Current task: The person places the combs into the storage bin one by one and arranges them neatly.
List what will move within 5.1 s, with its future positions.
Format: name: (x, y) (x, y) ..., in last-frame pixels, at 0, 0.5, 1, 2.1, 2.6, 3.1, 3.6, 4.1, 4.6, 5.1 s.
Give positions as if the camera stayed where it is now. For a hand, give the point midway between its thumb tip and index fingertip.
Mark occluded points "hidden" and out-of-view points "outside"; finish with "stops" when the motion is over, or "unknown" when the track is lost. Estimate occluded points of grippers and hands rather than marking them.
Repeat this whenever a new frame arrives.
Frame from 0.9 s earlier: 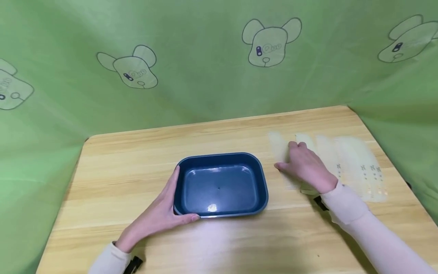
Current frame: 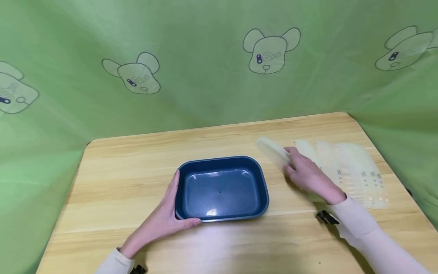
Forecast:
translucent cream comb: (279, 157) (266, 154) (237, 173) (220, 202) (221, 204) stops
translucent cream comb: (308, 152) (308, 152) (308, 152) (308, 152) (308, 152) (308, 152) (308, 152) (308, 152) (308, 152) (316, 169)
right hand: (293, 156) (285, 149) (259, 166) (235, 189) (239, 192) (238, 192) (252, 176) (294, 162) (314, 166) (320, 167)

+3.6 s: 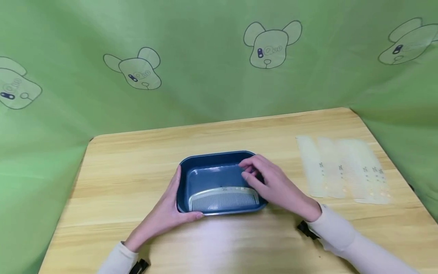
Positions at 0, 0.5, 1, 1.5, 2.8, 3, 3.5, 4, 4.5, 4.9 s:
translucent cream comb: (311, 164) (311, 164) (311, 164) (314, 162) (301, 157) (295, 155) (275, 162) (251, 174) (234, 180) (224, 185)
right hand: (252, 171) (295, 158) (315, 162) (321, 163) (320, 152) (313, 152) (292, 157) (268, 168) (252, 173) (242, 176)

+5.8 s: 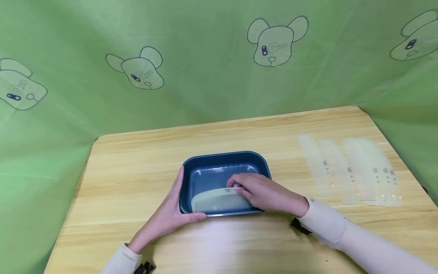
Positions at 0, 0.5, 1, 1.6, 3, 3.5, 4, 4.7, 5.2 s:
translucent cream comb: (316, 163) (316, 163) (316, 163) (316, 163) (316, 163) (316, 163) (310, 161) (305, 158) (293, 150)
right hand: (242, 187) (243, 189) (243, 189) (263, 173) (315, 165) (325, 166) (328, 166) (324, 160) (319, 154)

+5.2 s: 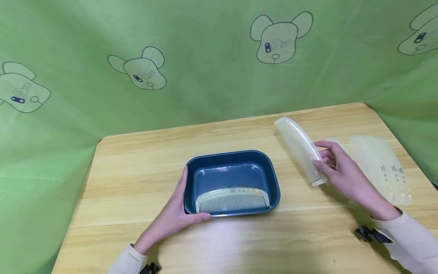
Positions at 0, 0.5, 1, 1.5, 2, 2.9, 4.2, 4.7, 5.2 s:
translucent cream comb: (301, 150) (287, 151) (267, 162) (249, 175) (237, 180) (230, 197) stops
right hand: (324, 152) (312, 155) (293, 161) (275, 170) (262, 175) (252, 185) (251, 189) (257, 183) (277, 172)

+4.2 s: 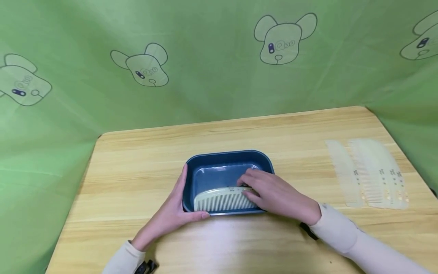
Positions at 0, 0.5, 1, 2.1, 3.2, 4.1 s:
translucent cream comb: (346, 171) (346, 171) (346, 171) (346, 171) (343, 168) (315, 163)
right hand: (250, 188) (256, 183) (277, 172) (334, 162) (351, 168) (332, 160)

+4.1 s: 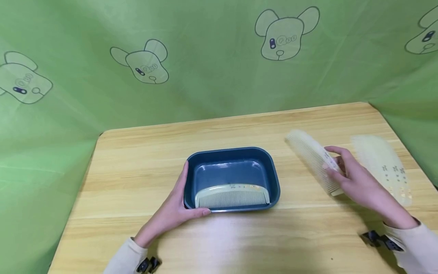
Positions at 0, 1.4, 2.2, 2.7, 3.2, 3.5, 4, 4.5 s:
translucent cream comb: (317, 160) (246, 176) (232, 189) (230, 196) stops
right hand: (334, 157) (268, 171) (252, 177) (249, 183) (248, 185) (248, 186) (248, 188) (261, 175)

